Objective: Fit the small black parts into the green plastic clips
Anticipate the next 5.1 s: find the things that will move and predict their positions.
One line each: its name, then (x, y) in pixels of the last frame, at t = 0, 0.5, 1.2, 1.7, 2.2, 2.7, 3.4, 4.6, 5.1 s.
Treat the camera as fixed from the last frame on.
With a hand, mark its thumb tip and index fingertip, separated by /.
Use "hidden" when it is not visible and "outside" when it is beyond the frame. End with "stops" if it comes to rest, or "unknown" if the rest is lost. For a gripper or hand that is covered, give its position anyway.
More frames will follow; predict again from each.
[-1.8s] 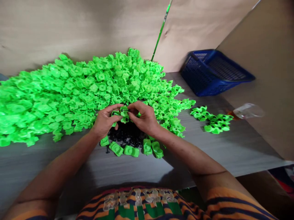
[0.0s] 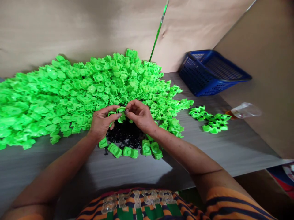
left hand: (123, 115)/(120, 108) (122, 114)/(120, 108) (117, 107)/(114, 103) (118, 107)/(116, 103) (120, 109)/(117, 104) (123, 117)/(119, 101) (120, 115)/(118, 100) (123, 116)/(121, 102) (120, 111)/(118, 100)
right hand: (119, 112)/(128, 110) (119, 113)/(125, 109) (121, 115)/(124, 117) (124, 114)/(127, 119) (125, 114)/(126, 120) (125, 113)/(128, 118) (124, 113)/(127, 118) (119, 116)/(126, 107) (124, 118)/(121, 101)

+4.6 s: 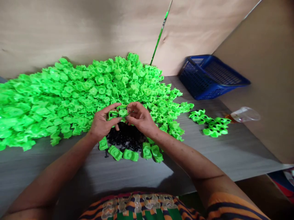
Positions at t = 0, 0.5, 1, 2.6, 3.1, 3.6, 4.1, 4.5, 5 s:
green plastic clip assembly: (119, 113) (120, 112) (121, 115) (122, 114) (188, 99) (190, 100) (191, 102) (205, 101) (213, 113)
left hand: (124, 119)/(122, 105) (121, 113)/(119, 102) (125, 116)/(122, 106) (126, 120)/(124, 104) (126, 122)/(127, 110) (127, 125)/(129, 118) (125, 122)/(127, 120) (125, 123)/(127, 121) (123, 121)/(125, 118)
right hand: (121, 118)/(127, 109) (125, 120)/(123, 104) (126, 118)/(119, 108) (119, 120)/(119, 107) (186, 103)/(185, 88) (210, 114)/(211, 107) (195, 108)/(191, 103) (207, 108)/(206, 108) (189, 112)/(183, 103)

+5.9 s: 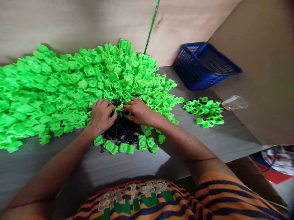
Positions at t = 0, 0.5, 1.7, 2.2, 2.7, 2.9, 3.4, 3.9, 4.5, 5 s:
green plastic clip assembly: (119, 110) (116, 106) (107, 109) (111, 112) (110, 112) (109, 112) (113, 108) (119, 111) (119, 113) (116, 111)
left hand: (115, 111)/(116, 109) (119, 110)/(115, 100) (108, 106)/(115, 99) (111, 107)/(118, 100) (110, 109)/(117, 102) (110, 109)/(117, 100) (117, 108)/(115, 95) (122, 115)/(122, 102) (121, 107)/(124, 106) (117, 105)/(120, 103)
right hand: (126, 115)/(124, 114) (124, 116)/(121, 113) (120, 111)/(117, 113) (116, 115)/(114, 118) (119, 111)/(120, 114) (119, 111)/(120, 115) (123, 109)/(125, 111) (123, 109)/(121, 114) (124, 110)/(120, 113) (122, 108)/(122, 110)

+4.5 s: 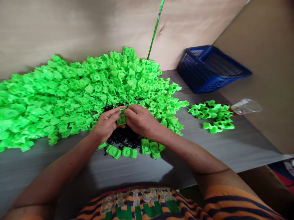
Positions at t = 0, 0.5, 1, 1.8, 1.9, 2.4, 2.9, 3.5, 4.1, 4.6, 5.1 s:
green plastic clip assembly: (122, 117) (120, 115) (120, 115) (110, 110) (111, 111) (109, 117) (108, 118) (107, 118) (115, 117) (113, 113) (121, 116)
left hand: (124, 111)/(127, 110) (121, 109)/(124, 107) (122, 110)/(125, 108) (110, 102)/(113, 102) (112, 105)/(113, 103) (117, 110)/(113, 107) (121, 113)/(116, 112) (120, 111)/(116, 111) (126, 114)/(118, 106) (120, 117)/(114, 106) (127, 118)/(124, 107)
right hand: (127, 114)/(123, 117) (125, 112)/(126, 114) (125, 113)/(123, 115) (136, 110)/(133, 112) (136, 117)/(129, 116) (129, 115)/(127, 118) (133, 109)/(126, 102) (136, 117)/(132, 118) (125, 118)/(125, 120) (129, 111)/(132, 108) (127, 111)/(128, 112)

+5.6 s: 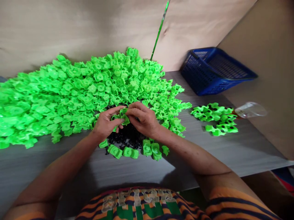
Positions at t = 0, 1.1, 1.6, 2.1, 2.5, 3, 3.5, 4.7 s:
green plastic clip assembly: (123, 117) (123, 116) (123, 115) (123, 116) (123, 114) (113, 109) (115, 109) (118, 111)
left hand: (127, 120)/(127, 108) (126, 112)/(127, 107) (125, 111)/(124, 106) (122, 111)/(125, 107) (120, 108)/(123, 105) (114, 102)/(115, 100) (116, 108)/(116, 100) (118, 110)/(120, 100)
right hand: (128, 114)/(124, 116) (125, 112)/(129, 112) (124, 112)/(129, 110) (122, 111)/(128, 113) (121, 107)/(127, 111) (132, 107)/(131, 107) (137, 118)/(136, 119) (138, 119)/(137, 120)

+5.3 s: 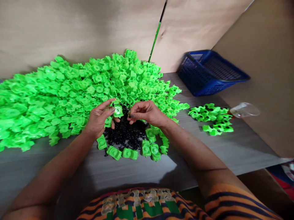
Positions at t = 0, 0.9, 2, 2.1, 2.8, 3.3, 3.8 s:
left hand: (118, 108)/(116, 100) (121, 117)/(120, 101) (125, 119)/(123, 102) (125, 119)/(123, 102) (123, 115)/(120, 100) stops

